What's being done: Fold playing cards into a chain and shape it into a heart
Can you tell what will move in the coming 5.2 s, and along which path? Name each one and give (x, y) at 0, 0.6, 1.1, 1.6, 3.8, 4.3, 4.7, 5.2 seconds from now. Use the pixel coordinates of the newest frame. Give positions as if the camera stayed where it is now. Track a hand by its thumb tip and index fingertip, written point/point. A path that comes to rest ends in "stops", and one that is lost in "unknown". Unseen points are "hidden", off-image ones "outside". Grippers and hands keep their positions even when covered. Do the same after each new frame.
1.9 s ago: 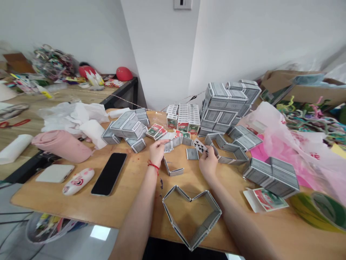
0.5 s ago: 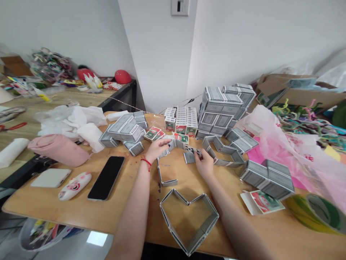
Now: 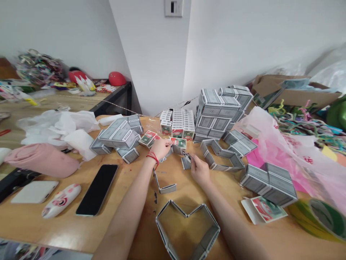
chain of folded gray playing cards: (164, 157) (160, 165) (161, 166) (162, 166) (165, 170) (164, 171) (165, 168) (160, 159)
black-suit playing card: (185, 155) (190, 156) (191, 157) (192, 157) (198, 149) (196, 150) (197, 149) (172, 108)
left hand: (170, 147)/(175, 145) (175, 149)/(178, 148) (178, 149)/(180, 149) (179, 151)/(180, 150) unknown
right hand: (193, 162)/(188, 156) (195, 158)/(191, 157) (194, 158)/(193, 159) (193, 158)/(193, 159) (203, 152)/(201, 149) (203, 153)/(200, 150) (202, 153)/(200, 150) (211, 135)/(206, 135)

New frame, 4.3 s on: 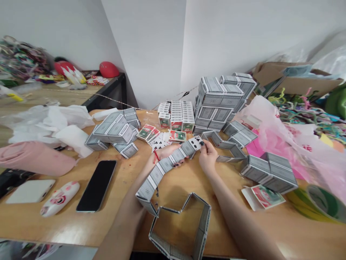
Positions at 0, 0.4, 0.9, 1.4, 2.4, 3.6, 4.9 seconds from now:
chain of folded gray playing cards: (164, 165) (165, 162) (160, 153) (176, 122) (180, 129) (187, 132) (172, 159)
black-suit playing card: (196, 143) (197, 141) (171, 98) hidden hidden hidden hidden
right hand: (203, 146)/(200, 142) (203, 145)/(200, 142) (213, 126)/(207, 127) (204, 136)/(212, 109) (204, 140)/(204, 118) (208, 129)/(210, 134) (205, 127)/(202, 116)

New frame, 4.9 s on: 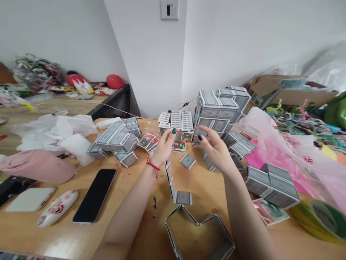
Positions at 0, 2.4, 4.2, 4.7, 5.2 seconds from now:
chain of folded gray playing cards: (170, 170) (185, 175) stops
left hand: (176, 132)/(180, 130) (180, 155)/(182, 152) stops
right hand: (201, 139)/(198, 128) (188, 155)/(186, 151) (187, 157)/(185, 154) (189, 156)/(187, 155) (191, 153)/(188, 152)

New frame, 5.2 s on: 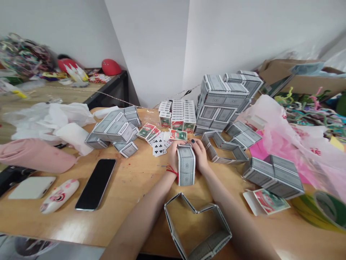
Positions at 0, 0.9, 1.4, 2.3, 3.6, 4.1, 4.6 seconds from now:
right hand: (193, 144)/(190, 143) (189, 147)/(187, 146) (189, 148)/(188, 147) (190, 152)/(187, 149) (191, 154)/(187, 148) (192, 152)/(188, 148) (191, 155)/(186, 148)

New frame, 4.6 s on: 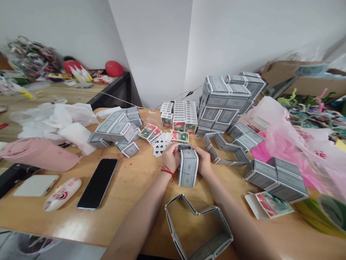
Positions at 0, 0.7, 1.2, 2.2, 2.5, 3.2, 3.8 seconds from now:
chain of folded gray playing cards: (188, 167) (187, 167) (187, 166) (193, 161) (178, 158) (176, 166) (178, 168)
black-suit playing card: (184, 147) (185, 147) (189, 145) (198, 140) (192, 140) (190, 143) (186, 145)
left hand: (177, 147)/(182, 146) (179, 148)/(182, 147) (178, 149)/(176, 151) (182, 153)/(181, 156) (172, 145)/(173, 147) (175, 147)/(176, 143) (179, 149)/(180, 145)
right hand: (192, 156)/(188, 149) (192, 155)/(188, 148) (194, 147)/(195, 147) (203, 144)/(205, 143) (197, 145)/(197, 141) (195, 147)/(194, 139) (192, 148)/(190, 141)

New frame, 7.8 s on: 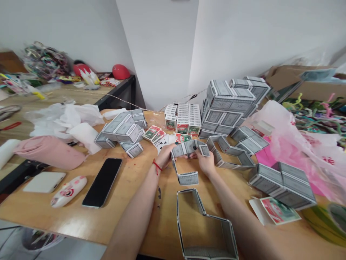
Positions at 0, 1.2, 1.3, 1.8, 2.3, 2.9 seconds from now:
chain of folded gray playing cards: (177, 152) (175, 146) (175, 146) (174, 146) (170, 143) (169, 142)
small folded gray card square: hidden (190, 155) (190, 155) (190, 155) (193, 153) (198, 149)
left hand: (178, 145)/(182, 150) (174, 145)/(176, 144) (173, 144)/(175, 144) (171, 143)/(174, 143) (164, 141)/(167, 139) (165, 142)/(167, 138)
right hand: (195, 149)/(194, 151) (196, 155)/(196, 144) (195, 155)/(196, 143) (196, 156)/(197, 143) (190, 157)/(196, 143) (196, 151)/(199, 149)

